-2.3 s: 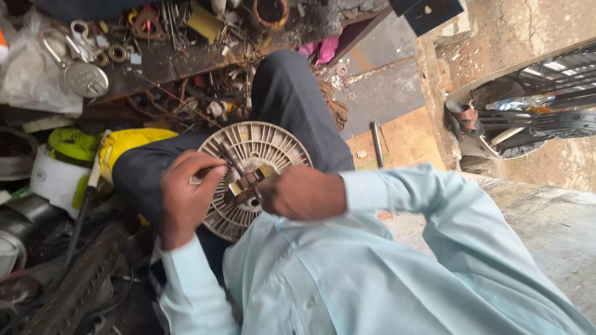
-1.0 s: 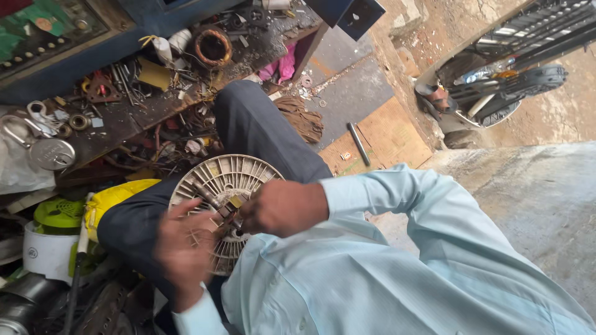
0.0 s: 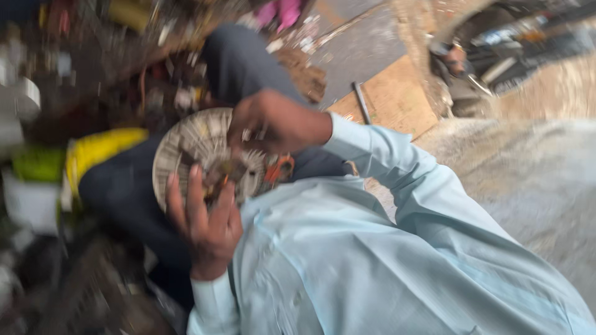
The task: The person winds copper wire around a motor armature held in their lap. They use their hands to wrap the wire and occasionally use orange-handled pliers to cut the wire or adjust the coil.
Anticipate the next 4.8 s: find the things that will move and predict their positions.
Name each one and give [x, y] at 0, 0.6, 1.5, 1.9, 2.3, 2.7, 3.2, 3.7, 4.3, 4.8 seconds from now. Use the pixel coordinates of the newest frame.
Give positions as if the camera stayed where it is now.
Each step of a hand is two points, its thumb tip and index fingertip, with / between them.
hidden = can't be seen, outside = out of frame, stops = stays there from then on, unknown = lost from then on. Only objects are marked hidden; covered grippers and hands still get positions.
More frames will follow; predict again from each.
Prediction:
motor armature with shaft: [220, 177] [226, 176] [226, 176] [226, 176] [226, 176] [226, 176] [226, 176] [218, 176] [202, 184] [202, 184]
left hand: [228, 196]/[229, 185] [206, 154]/[198, 155] [194, 164]/[185, 164] [227, 140]/[218, 142] [206, 144]/[202, 148] [235, 125]/[231, 128] [279, 201]/[278, 191] [235, 184]/[236, 179] [222, 190]/[217, 187] [209, 181]/[203, 175]
right hand: [239, 156]/[232, 151] [198, 130]/[193, 126] [260, 220]/[255, 211] [292, 83]/[279, 75] [300, 86]/[287, 72] [304, 78]/[290, 58] [291, 133]/[270, 115] [266, 171]/[262, 177] [211, 129]/[209, 127] [281, 188]/[270, 187]

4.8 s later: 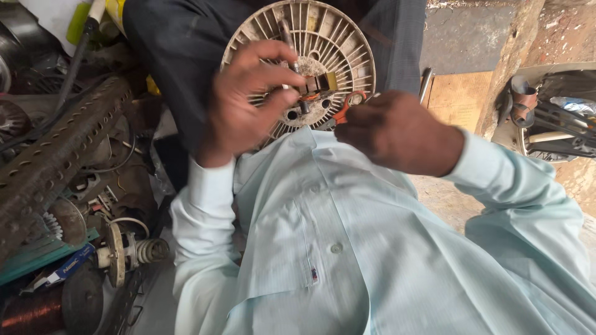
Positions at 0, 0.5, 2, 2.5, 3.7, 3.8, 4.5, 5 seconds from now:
left hand: [291, 93]/[293, 83] [313, 42]/[289, 48] [351, 85]/[351, 83] [291, 74]/[288, 65] [311, 109]/[312, 107] [291, 77]/[289, 75] [300, 60]/[286, 58] [305, 67]/[297, 64]
right hand: [352, 144]/[343, 137] [323, 20]/[316, 12] [373, 49]/[383, 42] [316, 141]/[316, 130] [328, 49]/[335, 40] [308, 25]/[314, 17] [309, 55]/[313, 46] [319, 25]/[318, 22]

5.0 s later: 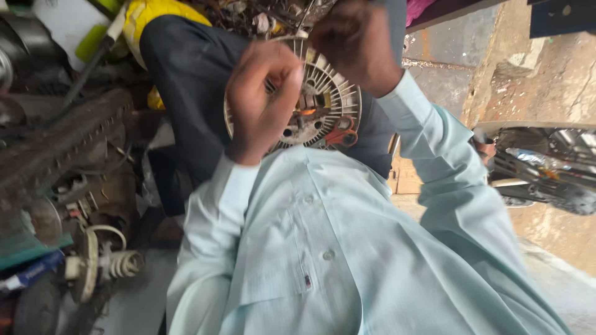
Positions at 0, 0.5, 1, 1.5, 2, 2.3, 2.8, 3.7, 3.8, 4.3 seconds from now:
thin copper wire: hidden [332, 33] hidden hidden hidden hidden hidden [339, 16] [336, 31] [324, 109]
left hand: [306, 80]/[299, 77] [309, 120]/[302, 120] [287, 85]/[287, 80] [297, 87]/[294, 80] [308, 75]/[299, 69] [305, 103]/[305, 93] [287, 84]/[289, 78] [308, 107]/[307, 98] [309, 77]/[296, 73] [310, 122]/[312, 115]
right hand: [318, 49]/[318, 46] [330, 85]/[331, 77] [327, 140]/[319, 135] [315, 95]/[314, 88] [319, 44]/[310, 40] [343, 126]/[333, 120] [320, 133]/[318, 126] [322, 62]/[324, 55] [312, 50]/[312, 45] [335, 112]/[336, 102]

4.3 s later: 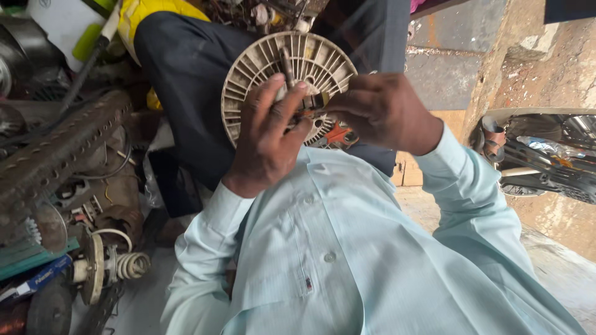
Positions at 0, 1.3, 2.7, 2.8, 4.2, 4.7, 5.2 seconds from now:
thin copper wire: [321, 110] [307, 53] [355, 56] [359, 57] hidden hidden hidden
left hand: [308, 123]/[309, 116] [298, 45]/[296, 40] [296, 106]/[299, 106] [307, 124]/[304, 122] [298, 83]/[291, 79] [289, 85]/[283, 79] [311, 118]/[313, 112]
right hand: [333, 112]/[334, 103] [323, 70]/[323, 60] [349, 158]/[338, 146] [349, 129]/[343, 122] [304, 79]/[306, 73] [301, 44]/[303, 33] [332, 71]/[337, 64]

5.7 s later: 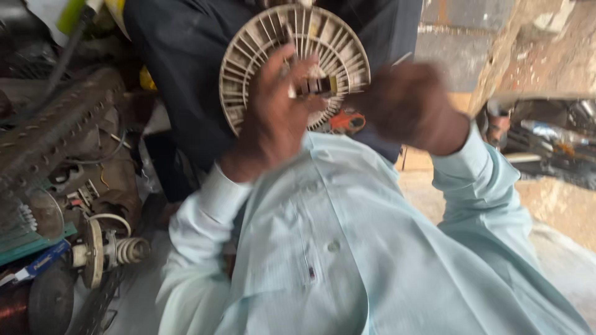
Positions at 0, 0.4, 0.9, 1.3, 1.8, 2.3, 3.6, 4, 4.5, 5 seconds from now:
motor armature with shaft: [309, 87] [309, 87] [309, 87] [309, 87] [309, 97] [313, 99] [313, 99] [313, 99] [310, 102] [303, 96]
thin copper wire: hidden hidden hidden hidden [341, 14] hidden hidden outside [326, 2] [310, 4]
left hand: [306, 106]/[311, 96] [315, 81]/[306, 53] [297, 76]/[285, 72] [297, 72]/[296, 66] [311, 115]/[308, 109] [281, 82]/[284, 76] [303, 78]/[298, 67] [310, 105]/[309, 95] [317, 118]/[319, 107] [293, 111]/[279, 71]
right hand: [351, 109]/[347, 103] [349, 43]/[350, 38] [321, 140]/[323, 131] [336, 155]/[334, 148] [333, 61]/[339, 55] [317, 130]/[321, 127] [315, 89]/[312, 80] [319, 52]/[322, 45] [344, 110]/[341, 105] [332, 18]/[330, 23]

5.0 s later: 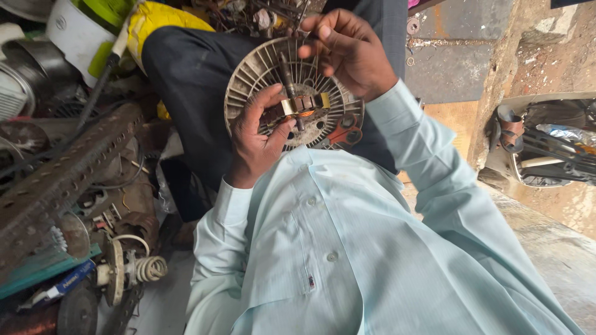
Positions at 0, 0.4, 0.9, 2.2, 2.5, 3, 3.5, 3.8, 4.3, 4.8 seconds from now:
motor armature with shaft: [296, 106] [295, 106] [305, 94] [342, 84] [324, 81] [315, 81] [321, 85] [309, 88] [303, 107] [287, 91]
thin copper wire: [300, 23] hidden hidden [273, 4] hidden hidden hidden hidden hidden hidden
left hand: [292, 121]/[276, 85] [287, 107]/[270, 72] [301, 82]/[298, 78] [303, 123]/[291, 89] [292, 111]/[278, 88] [281, 94]/[282, 77] [312, 105]/[314, 89] [284, 115]/[272, 86] [265, 130]/[256, 95] [248, 111]/[226, 71]
right hand: [322, 34]/[321, 38] [328, 78]/[305, 81] [325, 71]/[303, 81] [343, 87]/[323, 75] [322, 105]/[315, 77] [311, 111]/[311, 86] [310, 117]/[309, 93] [307, 116]/[302, 89] [298, 129]/[292, 102] [299, 112]/[294, 82]

